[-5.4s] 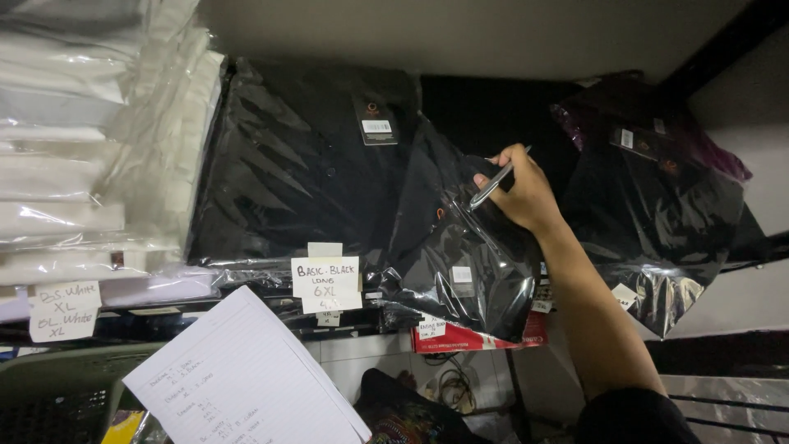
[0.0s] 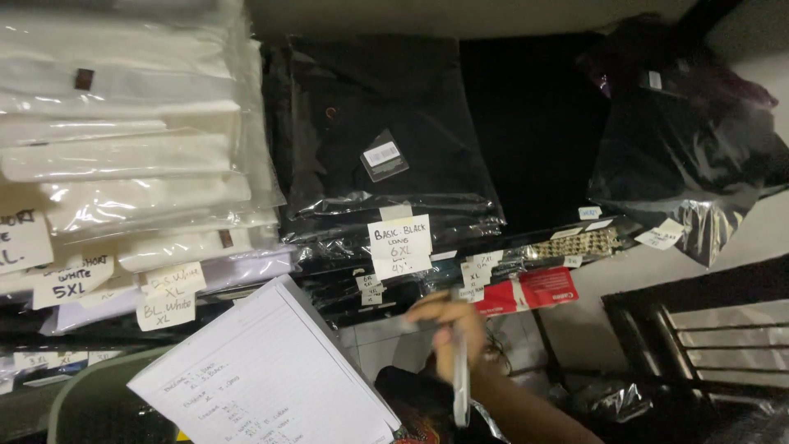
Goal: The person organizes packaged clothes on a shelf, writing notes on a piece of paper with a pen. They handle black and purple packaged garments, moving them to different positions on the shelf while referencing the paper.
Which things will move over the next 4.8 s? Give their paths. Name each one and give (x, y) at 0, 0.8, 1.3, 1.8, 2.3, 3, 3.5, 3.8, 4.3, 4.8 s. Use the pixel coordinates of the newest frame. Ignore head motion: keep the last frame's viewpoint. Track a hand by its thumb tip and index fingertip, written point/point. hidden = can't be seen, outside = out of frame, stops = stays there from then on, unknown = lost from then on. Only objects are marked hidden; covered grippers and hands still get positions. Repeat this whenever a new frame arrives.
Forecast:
white lined notebook: hidden (325, 346) (413, 289) (505, 270) (547, 178) (566, 157) (569, 150) (555, 148) stops
silver pen: (461, 376) (458, 385) (534, 328) (570, 314) (621, 196) (658, 119) (604, 34) (681, 125) (637, 172) (631, 184)
bagged black garment with 7XL note: (684, 160) (684, 160) (684, 160) (684, 160) (684, 160) (722, 127) (689, 92) (677, 89) stops
bagged purple garment: (672, 72) (672, 72) (672, 72) (672, 72) (672, 72) (672, 72) (732, 80) (763, 123) stops
right hand: (441, 332)/(410, 322) (419, 372)/(444, 359) (496, 296)/(527, 301) (551, 299)/(563, 310) (599, 181)/(608, 173) (642, 102)/(630, 118) (589, 26)/(593, 34) (645, 129)/(602, 152) (588, 193)/(589, 191) (579, 199)/(593, 206)

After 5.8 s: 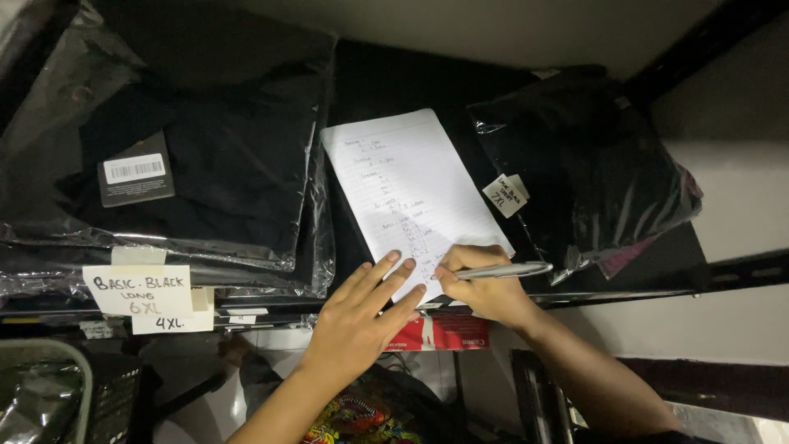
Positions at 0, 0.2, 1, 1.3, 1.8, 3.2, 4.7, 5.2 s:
silver pen: (496, 271) (496, 270) (497, 272) (505, 253) (501, 262) (509, 262) stops
right hand: (438, 271)/(453, 282) (438, 272)/(453, 282) (443, 273)/(454, 282) (447, 259)/(460, 272) (443, 261)/(460, 275) (454, 264)/(466, 277) stops

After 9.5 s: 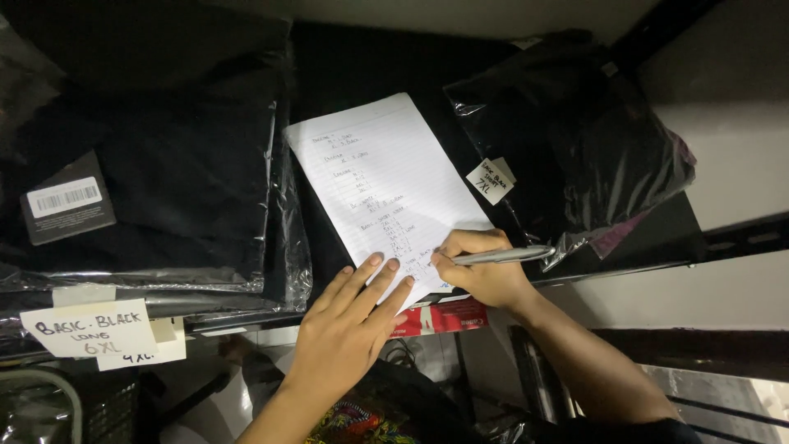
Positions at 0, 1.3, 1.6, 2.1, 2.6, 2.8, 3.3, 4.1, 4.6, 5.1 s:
silver pen: (493, 257) (497, 255) (496, 255) (494, 255) (496, 254) (501, 252) (499, 256) (510, 246) (521, 243) (519, 256)
left hand: (400, 310)/(410, 282) (400, 311)/(409, 283) (404, 313)/(410, 282) (402, 312)/(410, 282) (400, 311)/(410, 283) (405, 312)/(410, 282) (400, 310)/(410, 282) (399, 312)/(410, 282) (402, 317)/(393, 267) (401, 320)/(401, 297)
right hand: (433, 255)/(451, 272) (437, 256)/(456, 271) (436, 254)/(452, 269) (435, 255)/(453, 270) (438, 254)/(455, 267) (442, 252)/(455, 267) (441, 253)/(459, 270) (450, 246)/(463, 264) (459, 244)/(471, 263) (456, 253)/(462, 268)

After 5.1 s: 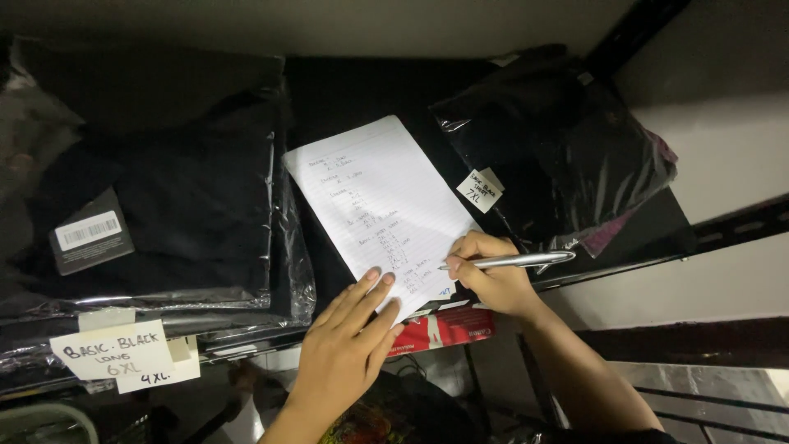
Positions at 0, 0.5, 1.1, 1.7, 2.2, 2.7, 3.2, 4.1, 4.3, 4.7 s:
silver pen: (509, 260) (546, 281) (534, 290) (489, 267) (485, 272) (483, 267) stops
left hand: (401, 328)/(400, 306) (386, 328)/(410, 303) (370, 330)/(404, 301) stops
right hand: (450, 261)/(457, 275) (534, 252)/(490, 219) (501, 269)/(468, 274) (428, 276)/(432, 281) (426, 277)/(435, 287) (426, 271)/(448, 286) stops

